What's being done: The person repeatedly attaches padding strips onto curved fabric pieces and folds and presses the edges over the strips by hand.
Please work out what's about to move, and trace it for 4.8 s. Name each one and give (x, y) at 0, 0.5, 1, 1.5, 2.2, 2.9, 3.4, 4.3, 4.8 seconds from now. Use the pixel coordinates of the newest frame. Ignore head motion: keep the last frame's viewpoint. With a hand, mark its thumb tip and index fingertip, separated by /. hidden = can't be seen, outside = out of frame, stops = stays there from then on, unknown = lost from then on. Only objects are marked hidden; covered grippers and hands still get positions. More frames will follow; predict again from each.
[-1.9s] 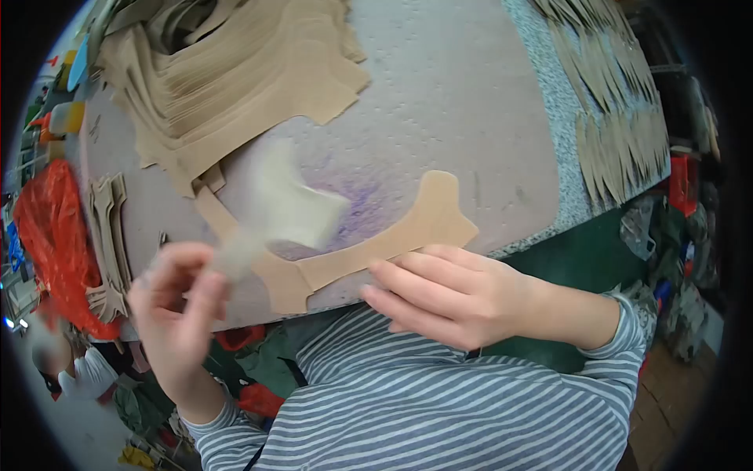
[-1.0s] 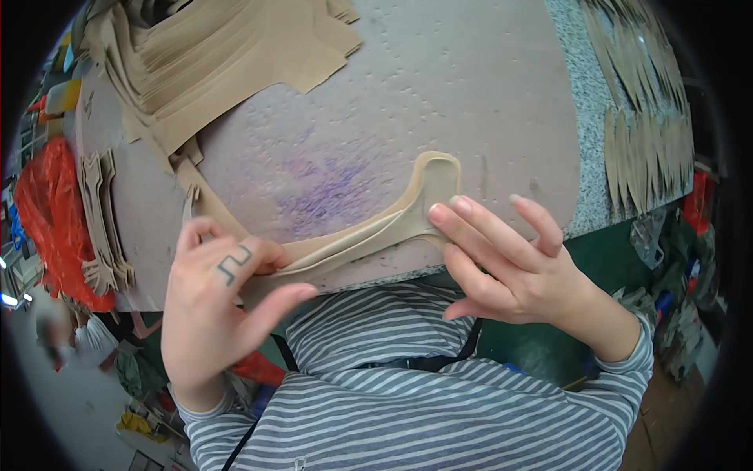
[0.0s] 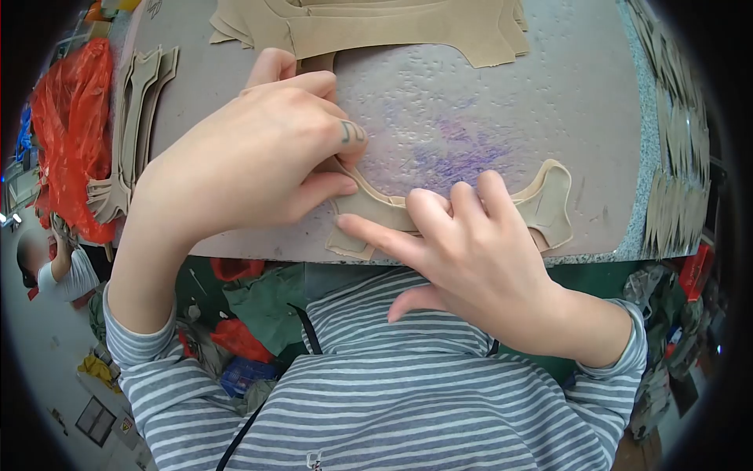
tan curved fabric piece: (394, 201) (424, 210) (445, 204) (115, 105) hidden hidden hidden hidden hidden
grey-beige curved lining piece: (388, 217) (428, 225) (450, 218) (111, 104) (120, 131) stops
narrow tapered padding strip: hidden hidden hidden hidden hidden (538, 201) (483, 209) (501, 204) (501, 204)
grey-beige curved lining piece: hidden hidden hidden hidden hidden hidden hidden (411, 237) (520, 247)
left hand: (336, 185)/(327, 164) (278, 200)/(258, 171) (270, 166)/(242, 138) (110, 167)/(88, 161) (526, 144)/(570, 122) (535, 205)/(534, 190) unknown
right hand: (406, 314)/(357, 209) (366, 331)/(372, 248) (317, 311)/(325, 208) (587, 234)/(601, 230) (639, 25)/(639, 23) (618, 241)/(635, 220) (505, 299)/(520, 245) (507, 244)/(424, 253) (591, 226)/(593, 190)

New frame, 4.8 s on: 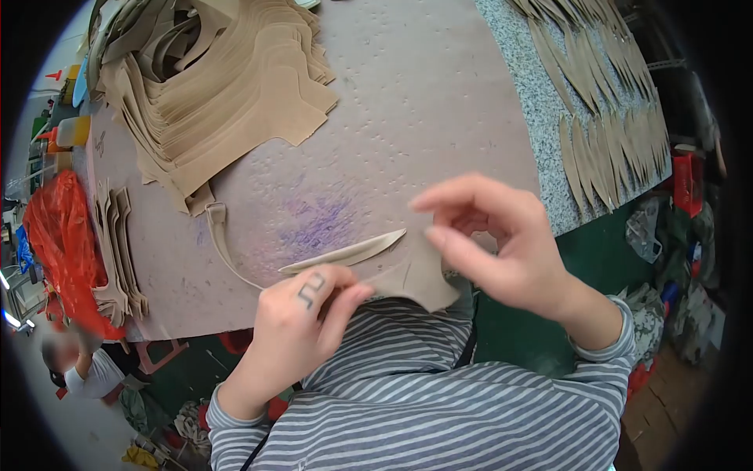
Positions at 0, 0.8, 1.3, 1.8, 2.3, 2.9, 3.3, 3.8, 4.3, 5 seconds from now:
narrow tapered padding strip: (346, 254) (346, 254) (346, 254) (346, 254) (346, 254) (326, 254) (337, 250) hidden hidden (335, 258)
grey-beige curved lining piece: (362, 285) (344, 265) (345, 266) (333, 267) (308, 278) (295, 272) (332, 263) (92, 292) (145, 250) (342, 265)
tan curved fabric piece: hidden hidden hidden hidden (215, 163) (215, 163) (215, 163) (199, 170) (301, 278) (334, 254)
left hand: (365, 288)/(352, 285) (368, 256)/(352, 263) (371, 255)/(351, 265) (315, 277)/(307, 275) (279, 293)/(266, 281) (262, 273)/(257, 253) (314, 279)/(311, 242) (98, 311)/(96, 300) (138, 266)/(143, 256) (329, 271)/(319, 263)
right hand: (437, 239)/(421, 205) (411, 202)/(389, 135) (425, 219)/(398, 194) (396, 306)/(388, 252) (369, 332)/(344, 259) (355, 332)/(307, 263) (387, 254)/(375, 233) (224, 174)/(227, 164) (358, 316)/(335, 290) (425, 315)/(432, 276)

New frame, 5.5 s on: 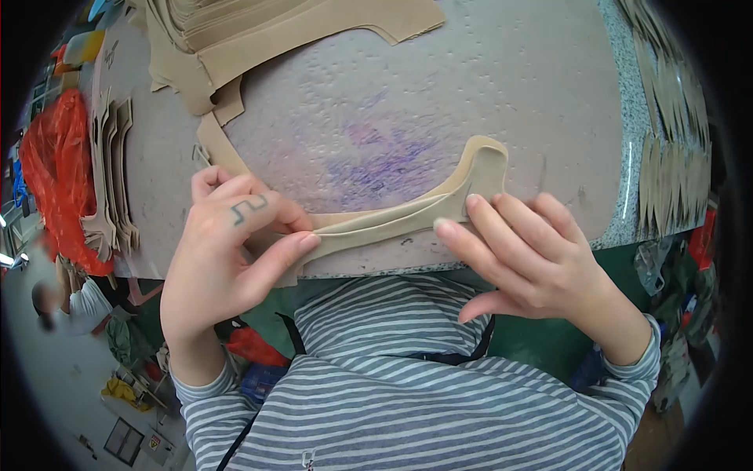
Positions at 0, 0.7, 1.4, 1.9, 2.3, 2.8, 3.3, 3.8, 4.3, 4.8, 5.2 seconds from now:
narrow tapered padding strip: (379, 218) (392, 213) (406, 208) (407, 205) hidden hidden hidden hidden hidden hidden hidden
grey-beige curved lining piece: (344, 240) (303, 232) (342, 243) (360, 244) (95, 179) stops
tan curved fabric piece: (341, 219) (311, 215) (342, 230) (381, 219) (97, 179) hidden hidden hidden hidden hidden hidden
left hand: (303, 245)/(292, 231) (247, 205)/(237, 189) (215, 196)/(196, 186) (381, 243)/(373, 215) (97, 213)/(86, 205) (283, 208)/(282, 158) (344, 233)/(358, 202) (423, 257)/(459, 240) unknown
right hand: (459, 319)/(439, 223) (349, 325)/(289, 235) (286, 322)/(278, 245) (351, 352)/(367, 327) (600, 186)/(613, 190) unknown

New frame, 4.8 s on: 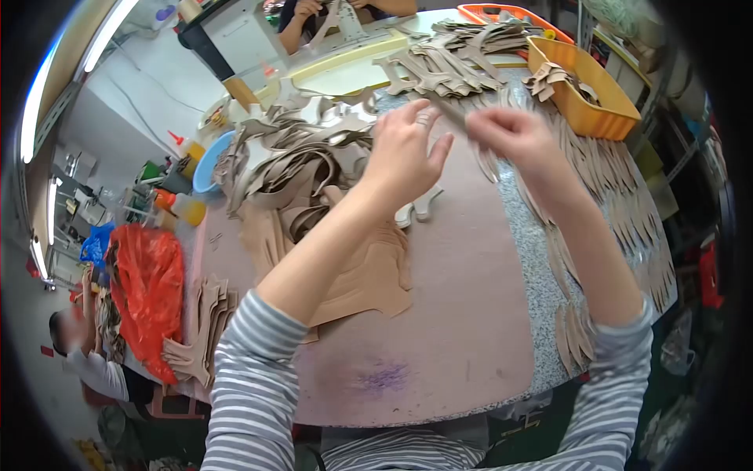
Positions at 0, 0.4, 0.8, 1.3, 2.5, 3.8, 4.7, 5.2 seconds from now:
narrow tapered padding strip: (453, 115) (383, 396) (399, 391) (399, 391) (399, 391) (386, 391) (329, 377) (360, 383)
grey-beige curved lining piece: hidden (245, 161) (298, 369) (391, 400) (385, 400) (363, 396) (290, 382) (219, 417)
tan curved fabric piece: hidden hidden (333, 309) (333, 309) (333, 309) (333, 309) (323, 312) (360, 386)
left hand: (451, 142)/(437, 114) (232, 140)/(229, 135) (285, 360)/(296, 361) (407, 402)/(398, 401) (376, 404)/(367, 402) (348, 411)/(351, 386) (288, 389)/(284, 377) (240, 407)/(243, 408)
right hand: (471, 122)/(463, 126) (385, 401)/(388, 391) (379, 412)/(345, 434) (439, 386)/(438, 364) (432, 423)/(428, 390) (407, 402)/(397, 381) (332, 311)/(338, 308) (393, 399)/(383, 387)

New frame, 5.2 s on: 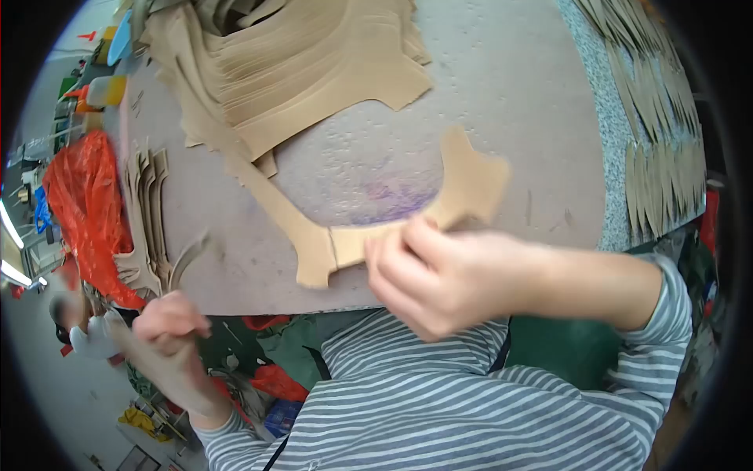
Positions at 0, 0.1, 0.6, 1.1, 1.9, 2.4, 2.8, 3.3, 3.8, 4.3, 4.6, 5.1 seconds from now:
narrow tapered padding strip: (360, 237) (373, 237) (440, 237) (441, 231) (399, 242) (433, 228) (431, 231) (435, 229) hidden hidden hidden hidden
grey-beige curved lining piece: (159, 359) (141, 329) (406, 255) (403, 252) (372, 257) (351, 261) (393, 272) (413, 262) (133, 211) (136, 224) stops
tan curved fabric piece: (359, 243) (382, 257) (422, 235) (425, 232) (370, 246) (363, 245) (393, 255) (405, 248) (136, 210) hidden hidden hidden
narrow tapered padding strip: hidden hidden hidden hidden hidden hidden hidden hidden hidden (679, 248) (683, 247) (529, 230)
left hand: (182, 329)/(187, 328) (151, 323)/(168, 325) (423, 260)/(407, 251) (433, 248)/(410, 247) (345, 265)/(335, 251) (291, 237)/(283, 226) (290, 273)/(267, 251) (254, 232)/(238, 216) (124, 247)/(115, 247) (121, 217)/(106, 201) (274, 213)/(281, 183) (385, 292)/(413, 290)
right hand: (415, 260)/(398, 242) (432, 283)/(411, 257) (527, 235)/(539, 239) (528, 229)/(544, 225) (442, 313)/(395, 247) (391, 338)/(331, 273) (368, 357)/(368, 302) (307, 338)/(304, 263) (488, 324)/(496, 302) (614, 259)/(627, 258) (627, 216)/(642, 212) (559, 240)/(567, 234)

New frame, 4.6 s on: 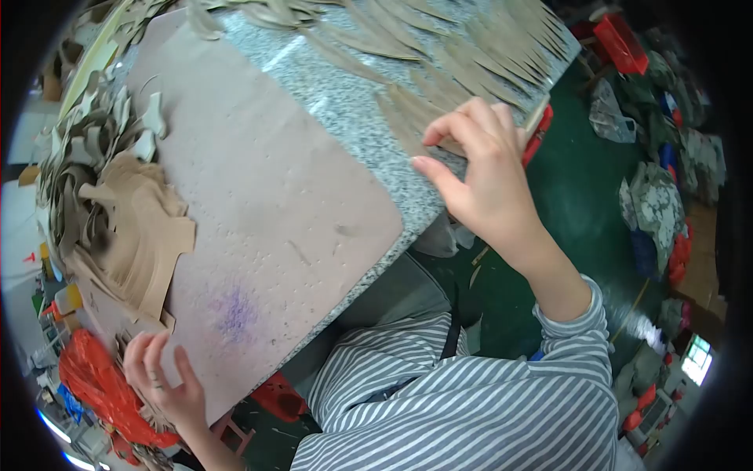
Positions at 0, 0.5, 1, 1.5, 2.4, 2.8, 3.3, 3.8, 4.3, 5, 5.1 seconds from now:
narrow tapered padding strip: (532, 121) (247, 298) (244, 338) (243, 337) (275, 312) (275, 312) (275, 312) (275, 312) (260, 326) hidden hidden
grey-beige curved lining piece: hidden hidden (67, 147) (113, 372) (265, 340) (267, 340) (263, 342) (248, 352) (260, 339) (174, 408) (152, 411)
left hand: (173, 347)/(161, 334) (254, 363)/(251, 358) (58, 153)/(58, 154) (113, 383)/(108, 376) (281, 327)/(274, 333) (280, 324)/(273, 332) (254, 351)/(244, 350) (226, 366)/(212, 360) (248, 366)/(232, 343) (183, 418)/(169, 409) (151, 422)/(149, 412)
right hand: (426, 163)/(438, 143) (268, 290)/(273, 281) (262, 329)/(252, 320) (269, 349)/(253, 323) (306, 295)/(326, 291) (313, 289)/(317, 286) (328, 347)/(300, 316) (334, 360)/(266, 335) (308, 368)/(248, 338) (170, 293)/(166, 286) (166, 283)/(166, 279)

